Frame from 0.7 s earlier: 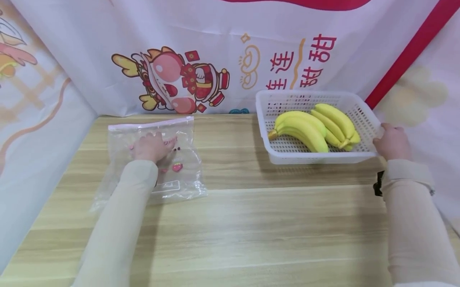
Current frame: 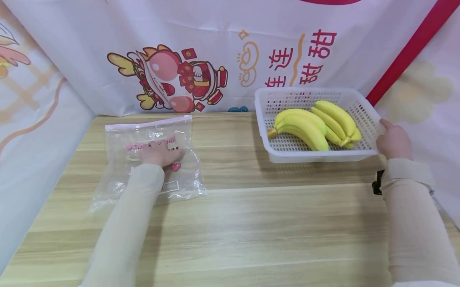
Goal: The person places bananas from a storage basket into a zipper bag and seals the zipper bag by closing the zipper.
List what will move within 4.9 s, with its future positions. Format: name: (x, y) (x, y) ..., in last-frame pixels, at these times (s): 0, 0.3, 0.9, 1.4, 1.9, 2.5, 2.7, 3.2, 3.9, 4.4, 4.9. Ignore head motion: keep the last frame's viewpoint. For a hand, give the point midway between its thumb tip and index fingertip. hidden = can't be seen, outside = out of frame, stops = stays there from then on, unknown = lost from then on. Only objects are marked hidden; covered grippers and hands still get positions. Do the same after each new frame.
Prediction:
clear zipper bag with pink strip: (149, 159) (149, 160) (144, 161) (142, 158) (143, 157) stops
left hand: (174, 146) (172, 147) (171, 150) (172, 152) (164, 147) (166, 144) (167, 145) (166, 148) (167, 151) (156, 140) (157, 142)

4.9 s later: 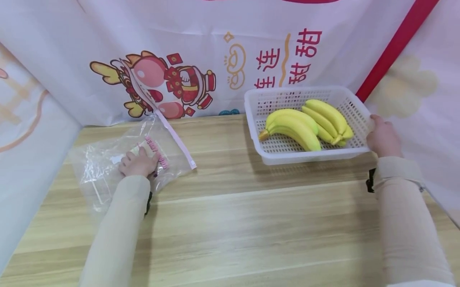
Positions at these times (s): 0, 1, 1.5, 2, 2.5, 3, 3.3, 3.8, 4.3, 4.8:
clear zipper bag with pink strip: (130, 163) (131, 162) (131, 161) (132, 161) (134, 159) (137, 159) stops

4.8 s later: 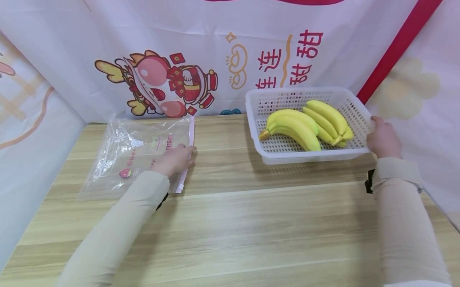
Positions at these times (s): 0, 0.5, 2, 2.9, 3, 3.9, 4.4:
left hand: (192, 155) (192, 153) (179, 149) (172, 142) stops

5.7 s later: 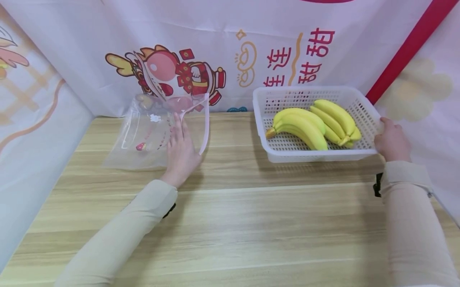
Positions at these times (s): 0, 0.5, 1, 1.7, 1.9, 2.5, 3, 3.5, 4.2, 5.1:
large banana bunch with brown stem: (300, 126) (300, 126) (300, 126) (300, 126) (300, 126) (298, 125) (299, 125) (299, 125) (305, 118) (298, 98)
right hand: (378, 126) (377, 126) (380, 124) (337, 113) (316, 116) (306, 124) (305, 124) (305, 122) (314, 117) (310, 102)

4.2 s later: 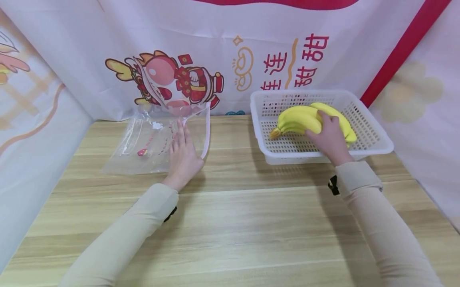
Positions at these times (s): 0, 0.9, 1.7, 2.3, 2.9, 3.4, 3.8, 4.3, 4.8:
clear zipper bag with pink strip: (161, 140) (161, 138) (162, 136) (164, 133) (169, 132) (171, 131) (171, 131) (172, 135) (174, 136)
large banana bunch with brown stem: (301, 120) (294, 101) (254, 101) (228, 113) (221, 114) (216, 116) (213, 118) (211, 127) (210, 130)
left hand: (189, 142) (188, 142) (187, 137) (194, 127) (197, 126) (192, 127) stops
right hand: (310, 120) (305, 105) (266, 107) (238, 114) (232, 114) (224, 115) (219, 119) (218, 123) (219, 128)

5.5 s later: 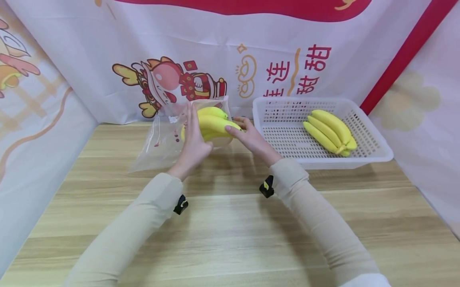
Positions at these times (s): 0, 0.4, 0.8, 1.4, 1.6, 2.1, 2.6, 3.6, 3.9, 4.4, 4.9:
clear zipper bag with pink strip: (181, 134) (181, 142) stops
large banana bunch with brown stem: (209, 124) (207, 141) stops
right hand: (227, 121) (223, 122) (233, 121) (299, 114) (317, 116) (337, 131) (341, 138) (338, 133) (338, 133) (338, 131) (338, 127)

